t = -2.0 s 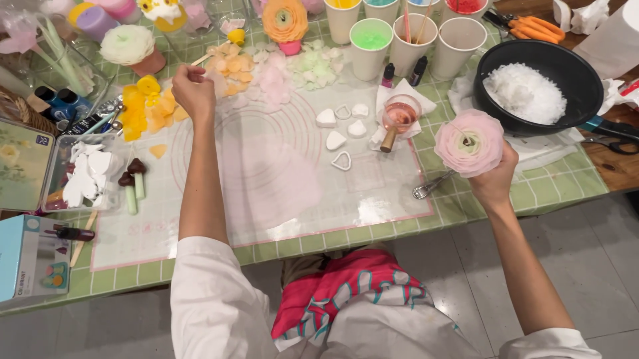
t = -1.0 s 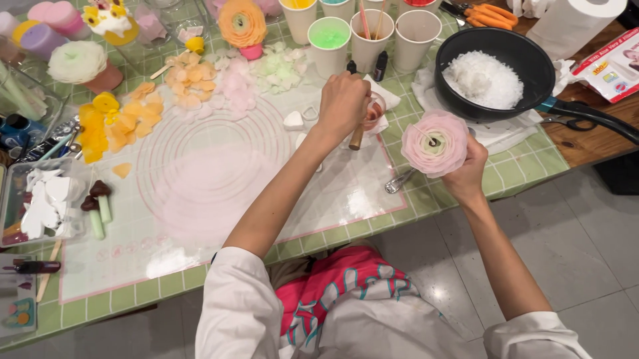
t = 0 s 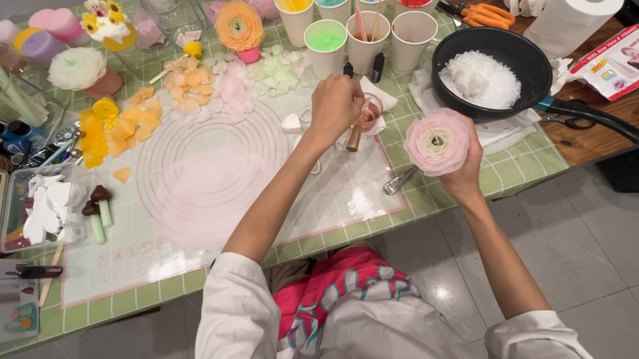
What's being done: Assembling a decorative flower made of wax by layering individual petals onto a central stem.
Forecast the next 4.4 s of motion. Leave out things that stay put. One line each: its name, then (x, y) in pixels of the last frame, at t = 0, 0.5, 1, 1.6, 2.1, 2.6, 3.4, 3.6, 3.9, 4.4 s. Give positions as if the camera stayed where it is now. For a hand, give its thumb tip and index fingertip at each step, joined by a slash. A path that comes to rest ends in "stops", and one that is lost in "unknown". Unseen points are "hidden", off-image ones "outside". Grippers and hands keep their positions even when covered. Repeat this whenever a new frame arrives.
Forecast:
pink wax flower with green stem: (437, 142) (427, 142) (424, 144) (422, 144) (423, 144) (420, 144) (418, 137) (423, 127) (407, 117) (398, 118)
left hand: (356, 98)/(357, 95) (408, 110)/(407, 106) (406, 114)/(407, 111) (406, 115)/(406, 113) (404, 119)/(408, 115) (402, 120)/(406, 116) (393, 107)/(400, 100) (400, 130)/(396, 89) (409, 139)/(393, 85) (404, 134)/(382, 83)
right hand: (424, 142)/(442, 114) (411, 146)/(441, 101) (410, 148)/(421, 124) (409, 147)/(418, 123) (409, 149)/(418, 124) (404, 153)/(414, 124) (403, 144)/(415, 119) (401, 135)/(417, 109) (391, 133)/(404, 108) (388, 137)/(404, 109)

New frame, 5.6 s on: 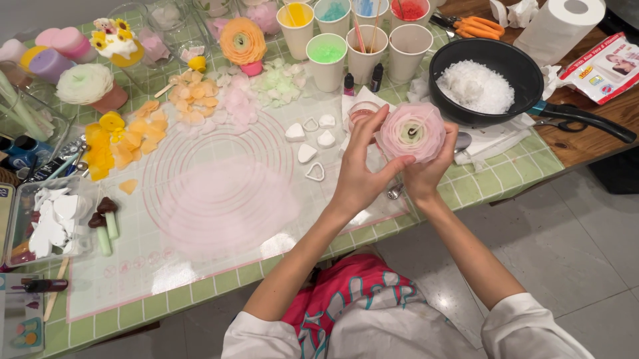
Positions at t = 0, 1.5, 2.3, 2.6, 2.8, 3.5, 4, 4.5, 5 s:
pink wax flower with green stem: (412, 133) (339, 128) (256, 144) (301, 141) (319, 143) (315, 154) (298, 163) (177, 159) (105, 154)
left hand: (411, 162)/(383, 106) (316, 159)/(306, 136) (266, 168)/(288, 148) (300, 172)/(322, 165) (314, 172)/(328, 166) (279, 171)/(268, 154) (289, 170)/(284, 146) (168, 170)/(157, 158) (103, 161)/(86, 157)
right hand: (397, 135)/(428, 124) (327, 144)/(335, 110) (311, 152)/(296, 125) (317, 159)/(305, 156) (322, 172)/(312, 159) (307, 172)/(307, 140) (310, 177)/(289, 143) (298, 150)/(292, 137) (302, 149)/(300, 147)

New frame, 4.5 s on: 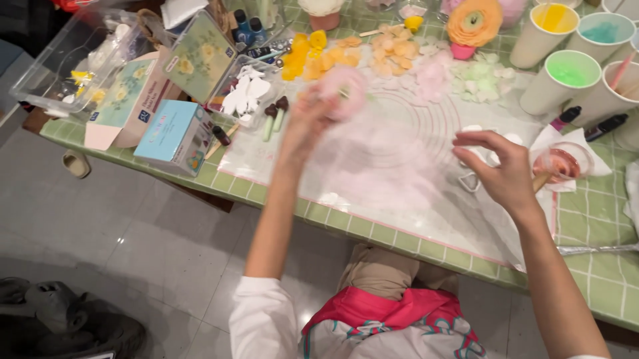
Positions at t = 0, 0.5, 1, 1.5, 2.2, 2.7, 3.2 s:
pink wax flower with green stem: (342, 94) (291, 56) (306, 79) (311, 88) (318, 89) stops
white teardrop petal mold: (472, 156) (472, 156) (472, 156) (472, 156) (472, 156) (489, 150) (512, 116)
left hand: (330, 98)/(327, 83) (286, 61)/(276, 50) (304, 82)/(292, 67) (308, 91)/(298, 74) (387, 130)/(389, 120) (494, 161)/(494, 136) (508, 124)/(519, 103)
right hand: (457, 154)/(461, 137) (458, 156)/(457, 152) (471, 155)/(469, 152) (488, 151)/(478, 151) (550, 192)/(544, 196) (612, 239)/(603, 236) (576, 223)/(568, 223)

